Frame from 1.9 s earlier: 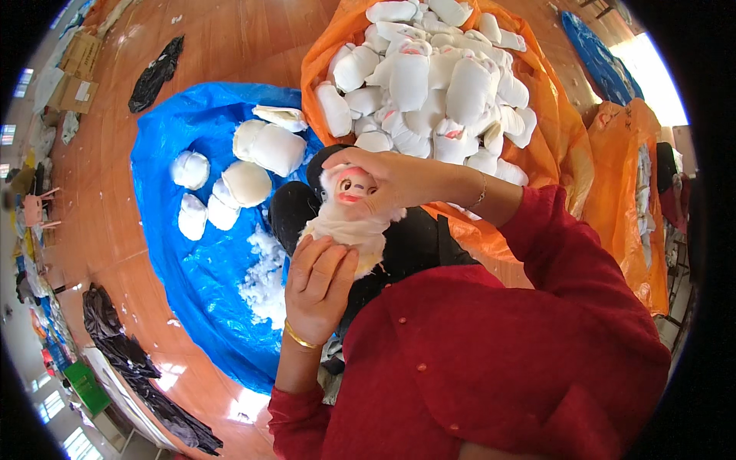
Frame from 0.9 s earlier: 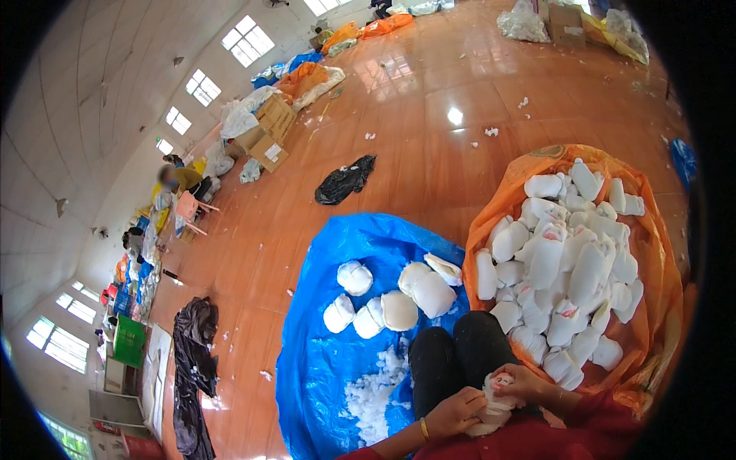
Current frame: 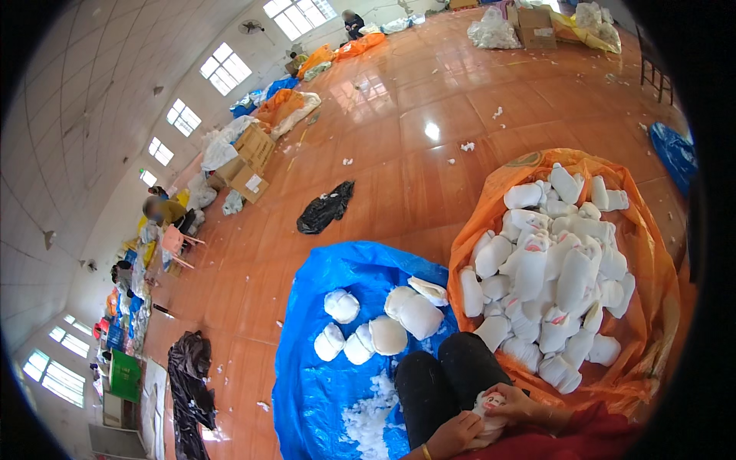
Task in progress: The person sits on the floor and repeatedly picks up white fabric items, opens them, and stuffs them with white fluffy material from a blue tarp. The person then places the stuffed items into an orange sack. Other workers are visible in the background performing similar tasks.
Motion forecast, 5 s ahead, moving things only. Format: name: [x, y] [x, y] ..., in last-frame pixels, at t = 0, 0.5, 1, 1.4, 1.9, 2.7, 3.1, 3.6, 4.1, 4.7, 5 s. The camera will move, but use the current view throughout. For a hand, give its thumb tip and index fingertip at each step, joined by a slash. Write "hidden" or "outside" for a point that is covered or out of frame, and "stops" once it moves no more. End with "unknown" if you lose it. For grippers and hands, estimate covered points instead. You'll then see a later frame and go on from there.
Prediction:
white plush toy with pink face and fabric sleeve: [488, 419] [488, 419] [496, 416] [494, 413] [471, 405] [471, 414] [474, 411] [490, 413] [483, 423] [483, 425] [479, 430]
left hand: [482, 438]/[482, 426] [486, 444]/[481, 427] [500, 440]/[491, 428] [498, 434]/[493, 427] [458, 419]/[463, 410] [482, 433]/[482, 423] [490, 428]/[483, 421] [488, 430]/[492, 426] [479, 428]/[482, 421] [473, 434]/[476, 419] [474, 433]/[474, 422]
right hand: [484, 414]/[486, 397] [482, 415]/[482, 400] [489, 411]/[487, 398] [494, 399]/[485, 399] [476, 390]/[465, 373] [483, 418]/[488, 408] [486, 414]/[493, 407] [493, 406]/[497, 400] [476, 407]/[480, 392] [476, 413]/[479, 405] [475, 413]/[478, 404]

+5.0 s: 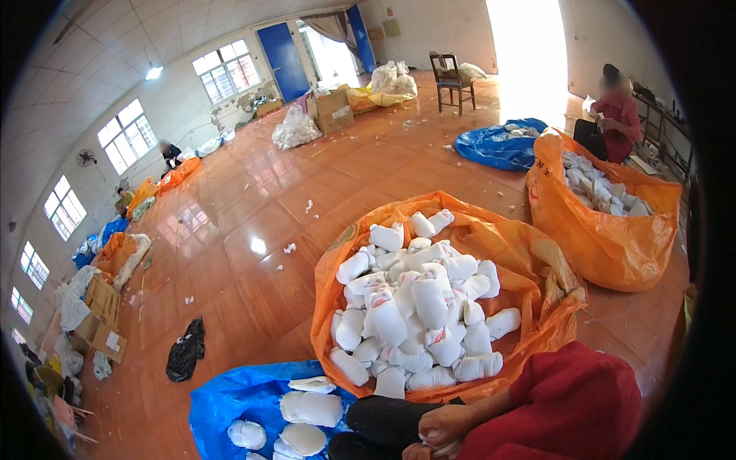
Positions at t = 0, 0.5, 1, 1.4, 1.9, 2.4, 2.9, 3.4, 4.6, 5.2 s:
white plush toy with pink face and fabric sleeve: [444, 447] [446, 436] [412, 450] [402, 454] [430, 459] [438, 454] [391, 454] [443, 445] [415, 431] [424, 444]
left hand: [442, 453]/[432, 447] [446, 451]/[437, 447] [418, 458]/[400, 451] outside/[393, 451] outside/[421, 449] [430, 458]/[431, 448] [391, 451]/[371, 447] [436, 449]/[421, 447] [431, 454]/[412, 454] [426, 459]/[423, 457]
right hand: [426, 442]/[423, 434] [433, 444]/[418, 441] [419, 451]/[391, 437] [411, 451]/[377, 443] [438, 454]/[415, 444] [441, 450]/[416, 442] [395, 445]/[362, 431] [415, 427]/[411, 437] [401, 415]/[392, 410] [418, 445]/[399, 436]

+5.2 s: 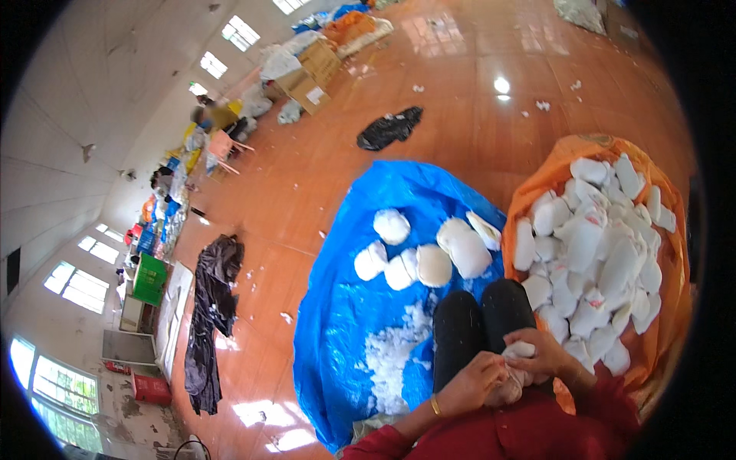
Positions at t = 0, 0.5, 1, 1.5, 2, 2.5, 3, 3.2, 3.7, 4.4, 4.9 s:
white plush toy with pink face and fabric sleeve: [513, 370] [518, 367] [516, 382] [525, 359] [526, 366] [523, 377] [523, 374] [526, 372] [528, 365] [531, 367] [524, 365]
left hand: [498, 382]/[499, 378] [506, 374]/[505, 356] [499, 383]/[507, 373] [514, 363]/[510, 346] [513, 363]/[521, 342] [511, 380]/[514, 365] [509, 384]/[518, 370] [509, 383]/[516, 369] [510, 386]/[518, 371] [517, 384]/[522, 370] [511, 371]/[514, 353]
right hand: [511, 365]/[510, 341] [518, 364]/[529, 347] [519, 377]/[519, 364] [534, 343]/[538, 337] [535, 351]/[536, 340] [525, 362]/[520, 357] [520, 350]/[521, 354] [523, 346]/[523, 354] [521, 343]/[525, 349] [526, 352]/[522, 347] [523, 346]/[523, 344]

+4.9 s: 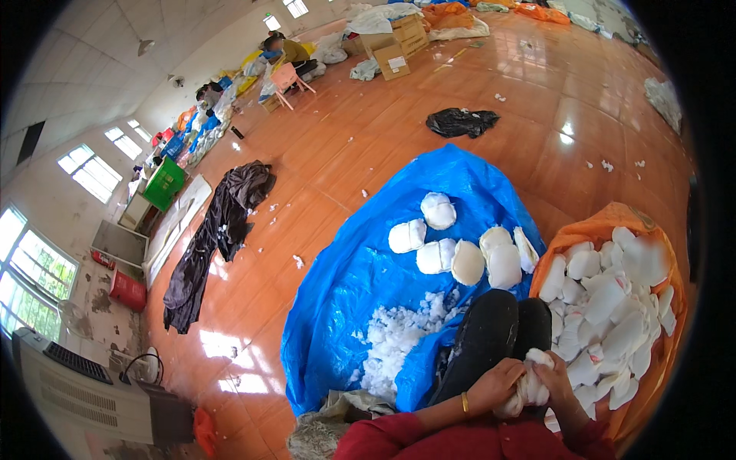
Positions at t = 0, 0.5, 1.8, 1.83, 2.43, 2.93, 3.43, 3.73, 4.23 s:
white plush toy with pink face and fabric sleeve: [530, 383] [538, 353] [507, 356] [511, 359] [526, 374] [535, 367] [530, 360] [529, 362] [524, 378]
left hand: [515, 386]/[525, 369] [519, 357]/[527, 338] [485, 368]/[485, 350] [487, 373]/[486, 355] [491, 379]/[488, 376] [501, 376]/[508, 374] [511, 379]/[521, 365] [502, 387]/[511, 385] [511, 376]/[524, 366]
right hand: [536, 364]/[535, 363] [545, 346]/[550, 325] [526, 362]/[542, 312] [515, 381]/[544, 311] [546, 350]/[538, 342] [556, 328]/[548, 332] [545, 328]/[542, 331] [542, 325]/[537, 331] [542, 334]/[534, 341]

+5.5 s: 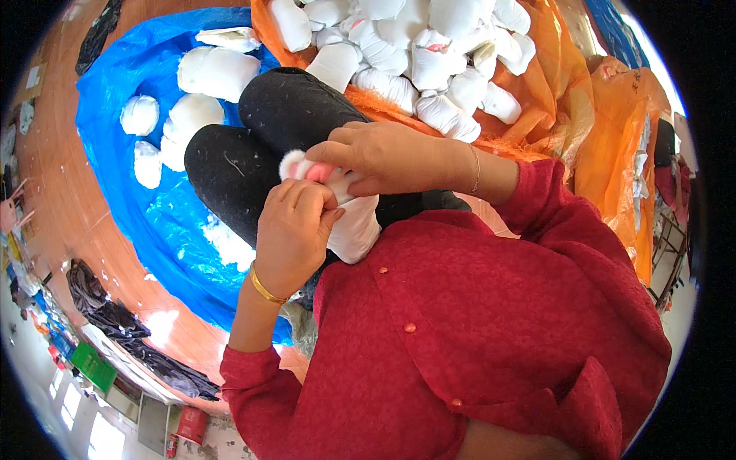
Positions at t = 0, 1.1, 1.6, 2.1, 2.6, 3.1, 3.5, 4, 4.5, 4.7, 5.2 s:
white plush toy with pink face and fabric sleeve: [345, 209] [337, 153] [330, 181] [336, 203] [290, 226] [286, 246] [266, 212] [268, 210] [271, 164] [274, 152] [309, 133]
left hand: [336, 214]/[326, 206] [356, 183]/[350, 154] [347, 204]/[332, 192] [336, 209]/[332, 211] [322, 267]/[209, 212] [279, 248]/[261, 234] [243, 224]/[231, 197] [215, 213]/[222, 201] [263, 209]/[215, 170] [281, 207]/[229, 181] [188, 264]/[204, 253]
right hand: [347, 188]/[317, 157] [344, 169]/[324, 134] [348, 195]/[315, 149] [360, 240]/[327, 208] [325, 245]/[283, 200] [265, 230]/[253, 176] [265, 191]/[244, 139] [274, 187]/[268, 135] [269, 99]/[283, 81] [291, 62]/[289, 65] [344, 37]/[318, 31]

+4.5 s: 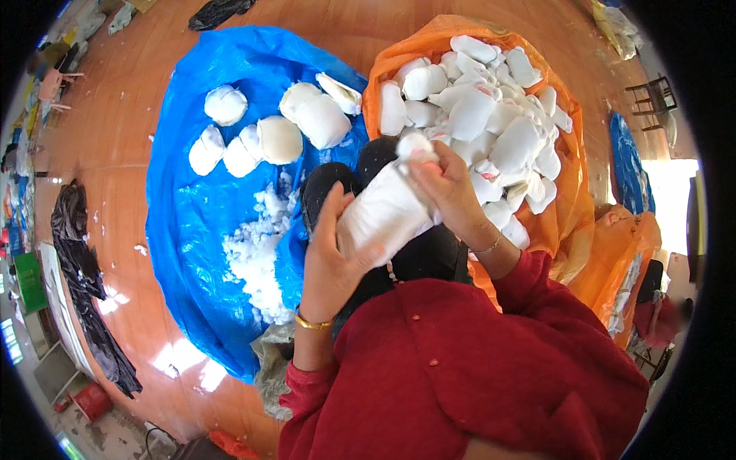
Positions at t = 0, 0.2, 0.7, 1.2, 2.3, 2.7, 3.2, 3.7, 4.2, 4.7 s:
white plush toy with pink face and fabric sleeve: [388, 207] [392, 200] [413, 200] [409, 219] [392, 215] [377, 243] [412, 246] [396, 261] [382, 233] [385, 240]
left hand: [376, 233]/[343, 188] [385, 239]/[346, 202] [279, 245]/[297, 244] [352, 242]/[352, 242] [367, 241]/[356, 224] [339, 242]/[333, 238] [423, 267]/[420, 240] [384, 287]/[364, 274] [372, 252]/[342, 209] [401, 236]/[389, 230]
right hand: [408, 164]/[410, 157] [431, 149]/[421, 149] [468, 152]/[453, 139] [472, 172]/[467, 152] [425, 188]/[428, 180] [409, 220]/[413, 209] [407, 262]/[389, 247] [411, 271]/[392, 263] [390, 236]/[368, 228] [391, 231]/[381, 221]

